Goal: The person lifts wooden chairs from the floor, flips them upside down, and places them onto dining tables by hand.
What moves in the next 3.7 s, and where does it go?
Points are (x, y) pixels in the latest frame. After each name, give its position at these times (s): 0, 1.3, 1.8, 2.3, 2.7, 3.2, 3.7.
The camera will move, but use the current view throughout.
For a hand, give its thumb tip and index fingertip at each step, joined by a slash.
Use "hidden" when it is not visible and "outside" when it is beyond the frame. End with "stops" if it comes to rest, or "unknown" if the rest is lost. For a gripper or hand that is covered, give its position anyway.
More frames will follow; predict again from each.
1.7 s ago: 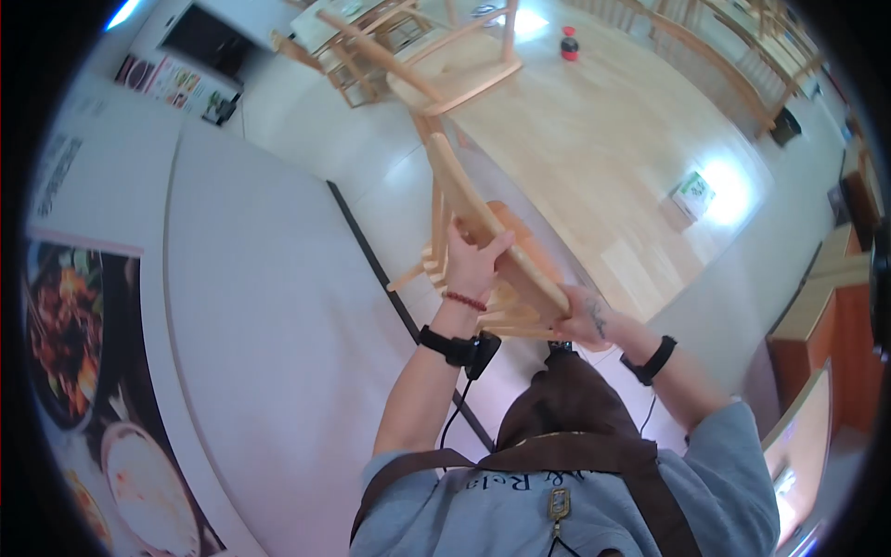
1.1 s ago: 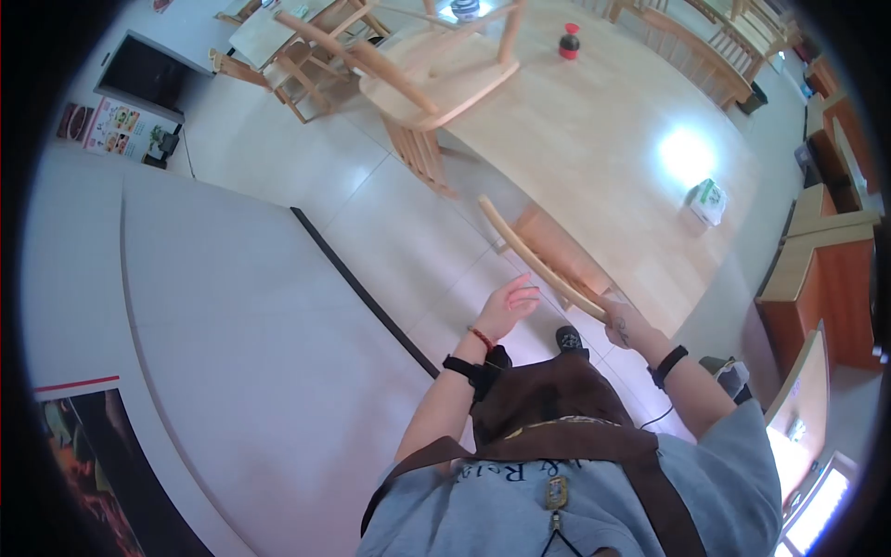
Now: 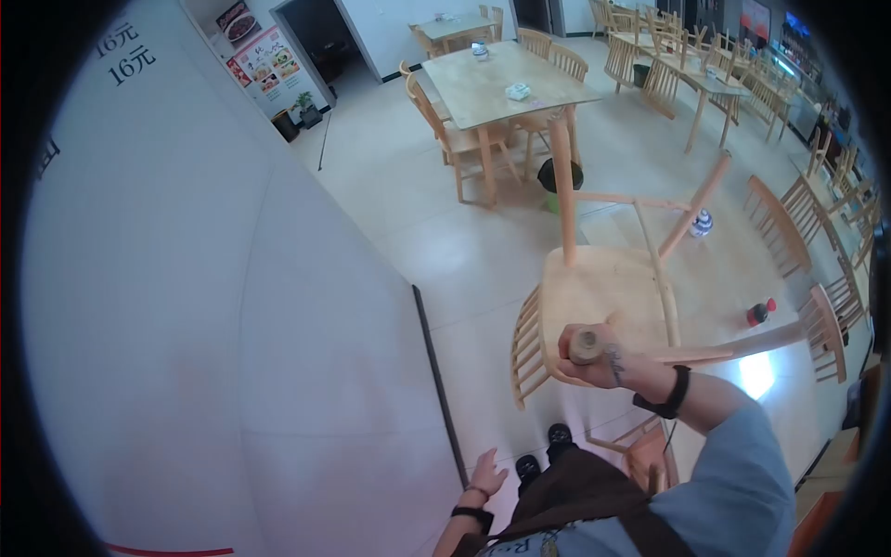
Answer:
wooden slat-back chair: (606, 299) (496, 420) (514, 399) (551, 374) (646, 377) (628, 346) (614, 305)
left hand: (508, 470)/(495, 447) (491, 519)/(478, 510) (486, 465)/(488, 464) (542, 417)/(531, 377) (646, 343)/(634, 327) (606, 337)/(605, 326) (525, 211)/(534, 209)
right hand: (564, 365)/(568, 356) (454, 332)/(462, 315) (483, 498)/(475, 494) (521, 498)/(526, 466) (643, 454)/(635, 438) (641, 417)/(640, 403) (543, 324)/(562, 309)

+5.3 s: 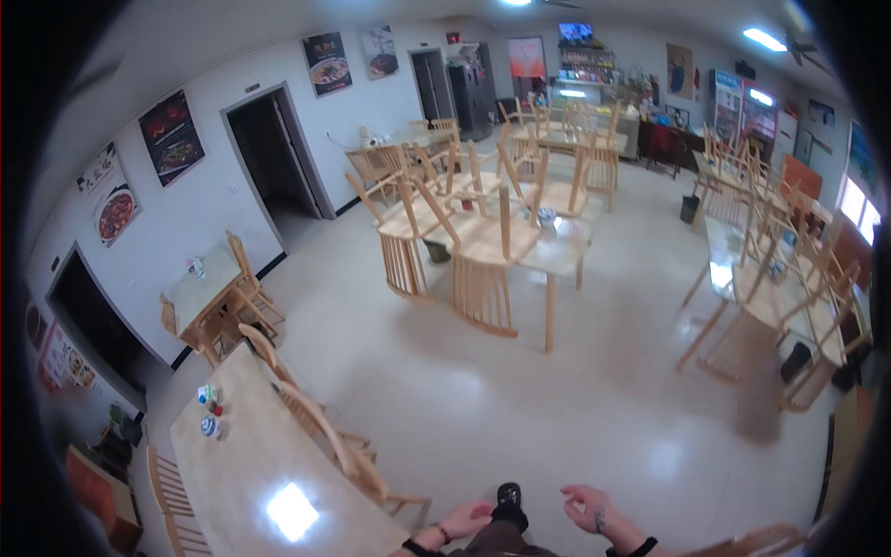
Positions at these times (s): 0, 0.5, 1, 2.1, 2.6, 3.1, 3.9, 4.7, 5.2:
wooden slat-back chair: (490, 244) (490, 244) (487, 250) (505, 340) hidden hidden (491, 317) (491, 290) (480, 277)
left hand: (490, 518)/(492, 508) (460, 414)/(458, 409) (489, 325)/(479, 324) (538, 368)/(522, 368) unknown
right hand: (569, 508)/(567, 494) (696, 344)/(693, 342) (499, 213)/(492, 204) (491, 225)/(491, 224) unknown

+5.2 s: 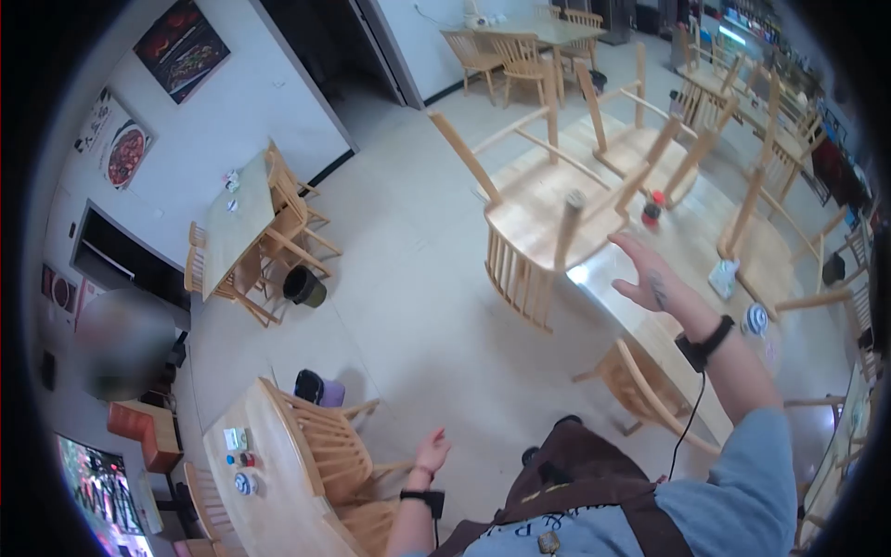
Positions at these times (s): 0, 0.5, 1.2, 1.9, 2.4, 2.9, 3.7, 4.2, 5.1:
wooden slat-back chair: (543, 219) (495, 270) (405, 363) (445, 417) (444, 372) (423, 349) (499, 278) (539, 281) (528, 243)

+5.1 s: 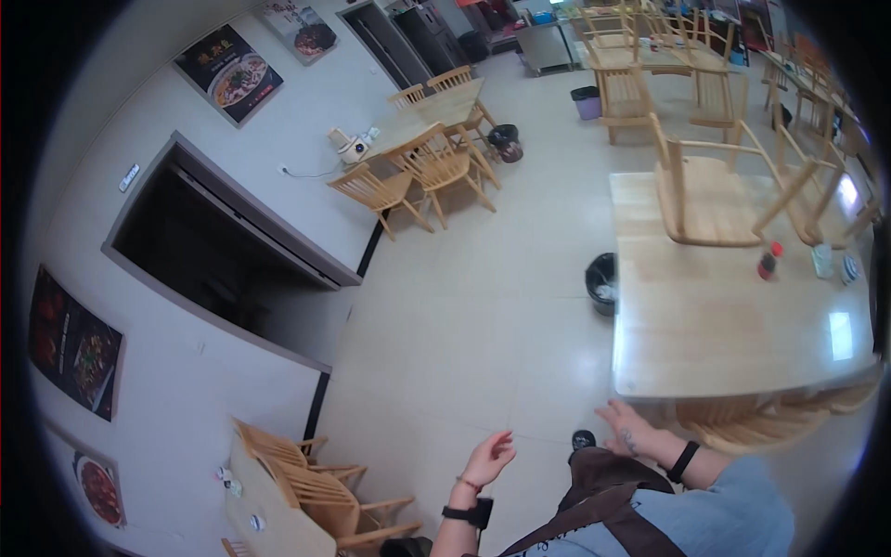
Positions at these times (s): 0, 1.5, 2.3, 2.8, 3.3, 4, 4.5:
wooden slat-back chair: (710, 202) hidden (611, 100) (609, 114) (608, 126) (633, 74) (667, 93)

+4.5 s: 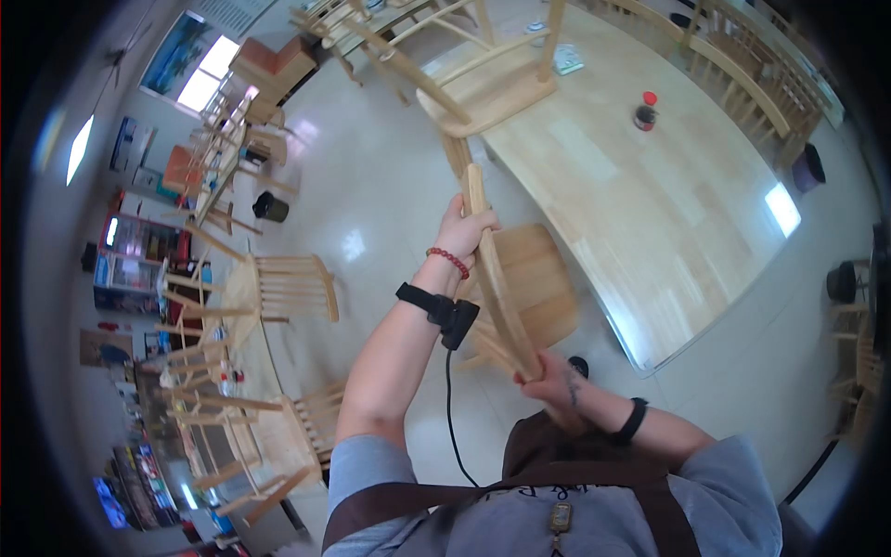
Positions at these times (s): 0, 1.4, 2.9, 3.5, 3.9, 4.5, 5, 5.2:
wooden slat-back chair: (518, 292) (450, 184) (450, 184) (450, 184) (450, 184) (450, 184) hidden hidden
wooden slat-back chair: (487, 86) (422, 94) (363, 243) (326, 200) (308, 200) (347, 122) (400, 89) (413, 105)
left hand: (492, 217)/(473, 192) (352, 295)/(353, 292) (340, 279)/(339, 287) (276, 270)/(285, 239) (276, 253)/(274, 223) (352, 112)/(354, 107) (411, 89)/(415, 88) (413, 106)/(422, 106)
right hand: (523, 390)/(515, 356) (343, 111)/(346, 108) (350, 196)/(347, 198) (317, 219)/(319, 225) (304, 204)/(304, 210) (340, 176)/(344, 172) (410, 137)/(419, 131) (436, 160)/(444, 152)

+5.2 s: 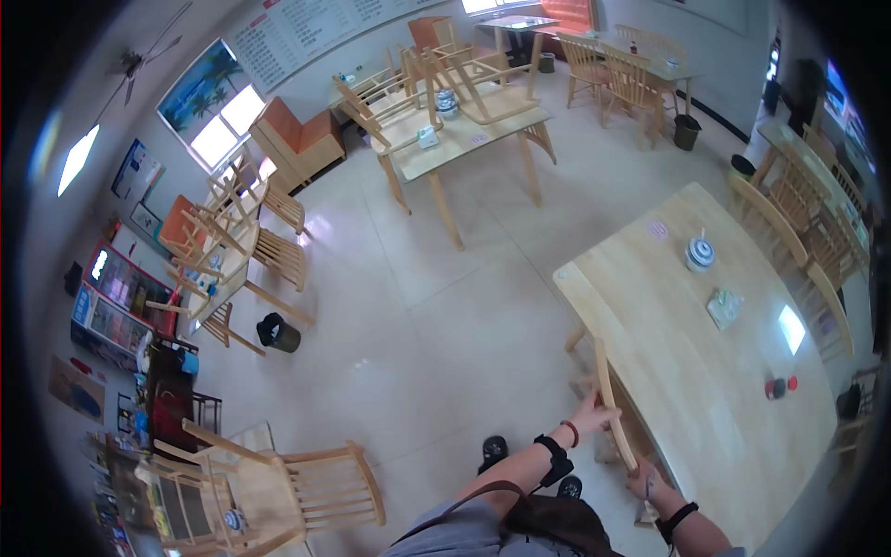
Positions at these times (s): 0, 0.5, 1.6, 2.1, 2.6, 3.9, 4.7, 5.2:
wooden slat-back chair: (615, 407) (528, 354) hidden hidden hidden hidden hidden hidden
wooden slat-back chair: (400, 128) (400, 128) (400, 128) (400, 128) (364, 130) (329, 272) (328, 218) (319, 202)
green and white tissue pack: (427, 135) (427, 135) (424, 133) (451, 122) hidden hidden hidden (333, 110)
left hand: (618, 411)/(614, 395) (392, 347)/(395, 338) (307, 256)/(307, 257) (311, 230)/(312, 235) (313, 229)/(314, 231) (314, 273)/(309, 279) (303, 199)/(308, 207) (281, 227)/(285, 216)
right hand: (630, 483)/(632, 465) (507, 355)/(513, 322) (400, 137)/(402, 134) (420, 127)/(419, 118) (337, 122)/(338, 119) (317, 203)/(320, 202) (298, 209)/(299, 215) (294, 178)/(295, 187)

